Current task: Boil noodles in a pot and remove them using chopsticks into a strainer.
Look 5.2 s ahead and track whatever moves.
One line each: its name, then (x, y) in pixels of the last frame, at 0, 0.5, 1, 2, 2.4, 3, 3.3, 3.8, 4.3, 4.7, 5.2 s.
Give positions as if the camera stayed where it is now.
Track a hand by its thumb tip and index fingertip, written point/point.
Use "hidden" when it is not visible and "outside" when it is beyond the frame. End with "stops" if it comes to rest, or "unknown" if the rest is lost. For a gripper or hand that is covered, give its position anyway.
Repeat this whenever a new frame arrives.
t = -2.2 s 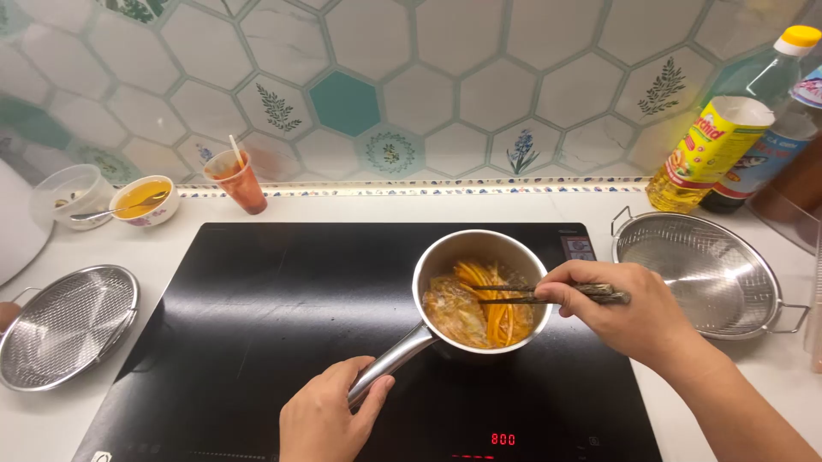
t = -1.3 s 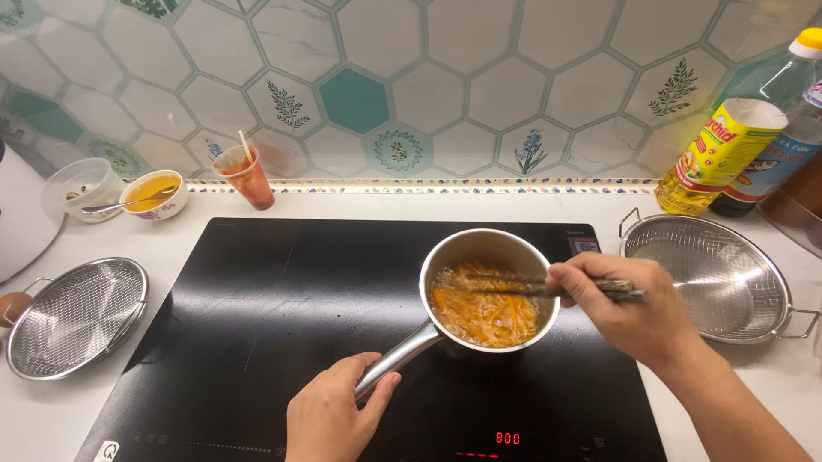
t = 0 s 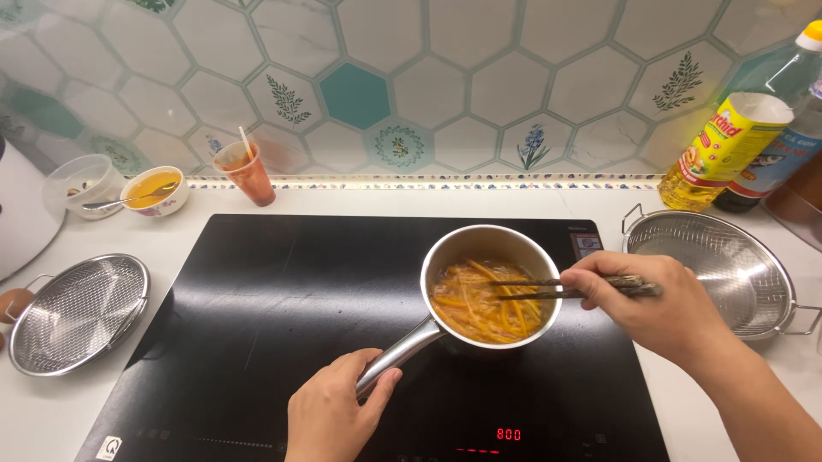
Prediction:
pair of dark chopsticks: (565, 289) (556, 293) (550, 308) (583, 281) (574, 291) (571, 297) (532, 301) (516, 302) (565, 302) (561, 318) (559, 318)
left hand: (393, 372)/(377, 352) (394, 373)/(378, 353) (391, 372)/(375, 352) (392, 373)/(376, 352) (393, 374)/(375, 355) (394, 381)/(376, 356) (394, 384)/(378, 360) (394, 383)/(378, 358) (407, 312)/(402, 306) (433, 290)/(436, 278) (432, 299)/(428, 285)
right hand: (567, 276)/(570, 279) (560, 295)/(554, 286) (565, 300)/(557, 301) (598, 253)/(591, 264) (583, 273)/(573, 274) (595, 271)/(576, 286) (535, 300)/(536, 297) (505, 304)/(517, 302) (601, 281)/(582, 307) (586, 305)/(574, 322) (583, 304)/(570, 323)

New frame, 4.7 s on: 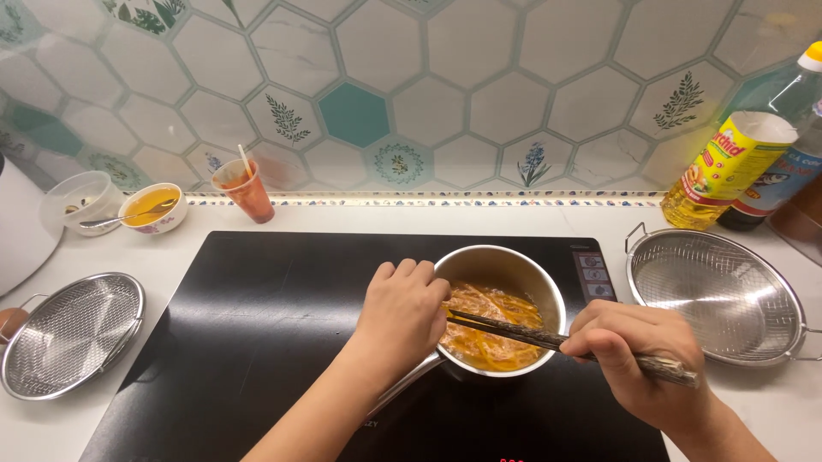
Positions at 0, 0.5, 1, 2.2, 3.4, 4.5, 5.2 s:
pair of dark chopsticks: (565, 344) (563, 345) (568, 340) (541, 317) (561, 324) (562, 313) (584, 310)
left hand: (435, 310)/(438, 298) (434, 319)/(430, 305) (433, 316)/(423, 298) (423, 328)/(404, 298) (401, 395)/(392, 357) stops
right hand: (590, 332)/(579, 348) (587, 331)/(574, 349) (596, 327)/(580, 343) (550, 316)/(544, 309) (569, 315)/(564, 314) (575, 299)/(566, 300) (593, 298)/(586, 297)

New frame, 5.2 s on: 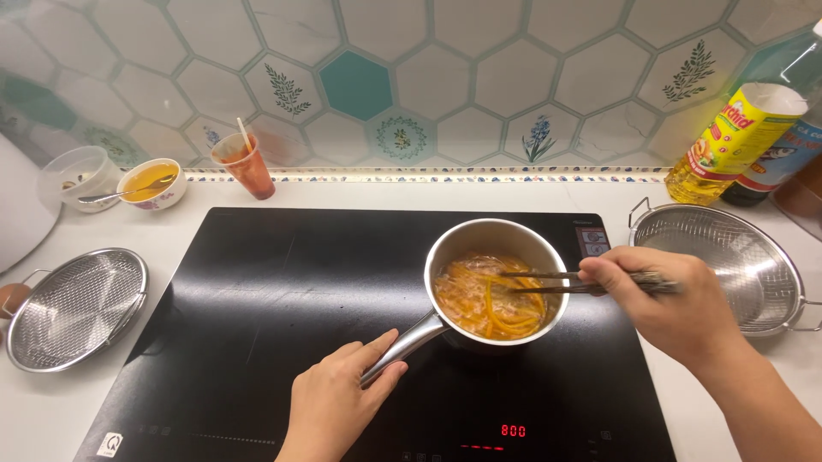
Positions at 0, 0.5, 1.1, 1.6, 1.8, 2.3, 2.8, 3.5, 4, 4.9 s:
pair of dark chopsticks: (586, 282) (574, 284) (553, 317) (562, 295) (565, 302) (548, 301) (566, 293) (611, 280) (568, 282) (598, 280)
right hand: (595, 270)/(589, 269) (577, 274)/(576, 270) (559, 302)/(551, 308) (567, 281)/(562, 286) (572, 284)/(564, 292) (558, 289)/(550, 292) (575, 277)/(567, 279) (635, 237)/(620, 268) (593, 246)/(573, 272) (604, 254)/(597, 266)

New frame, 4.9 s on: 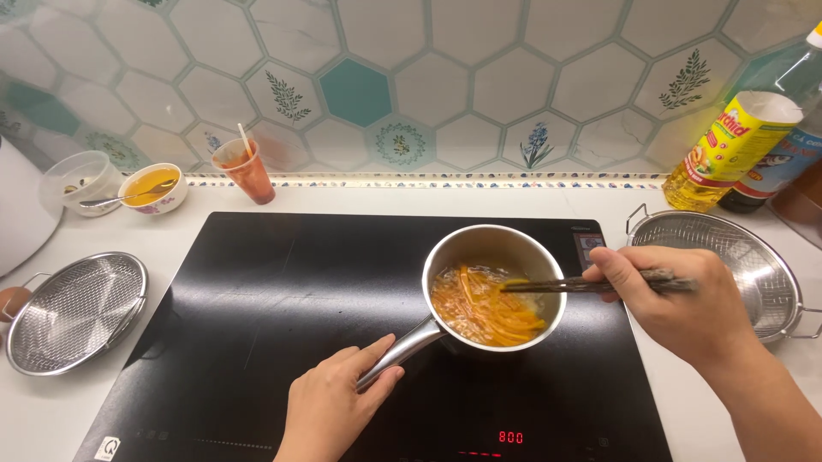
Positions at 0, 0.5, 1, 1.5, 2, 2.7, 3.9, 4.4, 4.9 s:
pair of dark chopsticks: (596, 285) (566, 300) (573, 299) (575, 302) (596, 290) (578, 302) (550, 317) (553, 315) (557, 303)
right hand: (602, 259)/(596, 271) (566, 291)/(564, 292) (588, 282)/(576, 284) (592, 280)/(578, 287) (612, 263)/(600, 271) (587, 283)/(579, 285) (564, 307)/(557, 312) (561, 307)/(555, 311) (556, 288)/(558, 294)

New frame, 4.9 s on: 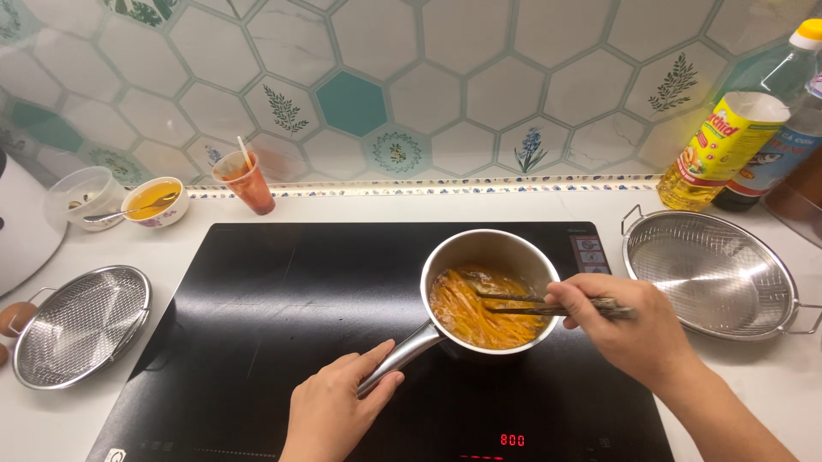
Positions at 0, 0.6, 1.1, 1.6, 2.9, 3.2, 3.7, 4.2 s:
pair of dark chopsticks: (552, 305) (587, 286) (577, 299) (542, 292) (559, 316) (578, 295) (553, 321) (566, 304)
right hand: (551, 290)/(553, 297) (593, 271)/(586, 272) (585, 280)/(578, 280) (543, 303)/(540, 294) (570, 306)/(563, 313) (588, 282)/(581, 283) (564, 313)/(556, 314) (576, 297)/(572, 292)

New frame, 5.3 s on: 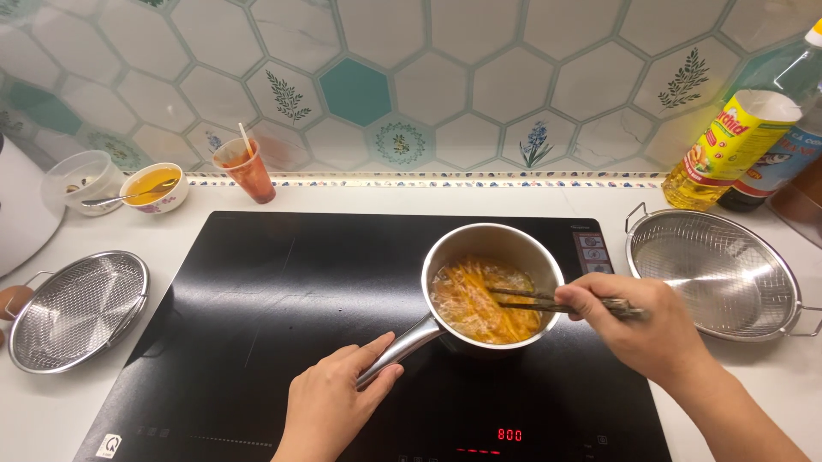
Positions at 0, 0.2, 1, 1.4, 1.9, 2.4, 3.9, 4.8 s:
pair of dark chopsticks: (565, 304) (580, 294) (555, 304) (574, 280) (560, 308) (598, 283) (580, 287) (566, 285)
right hand: (564, 294)/(565, 292) (593, 278)/(585, 278) (560, 304)/(559, 300) (587, 269)/(579, 268) (564, 296)/(564, 300) (628, 261)/(607, 269) (594, 270)/(591, 279) (578, 272)/(573, 274)

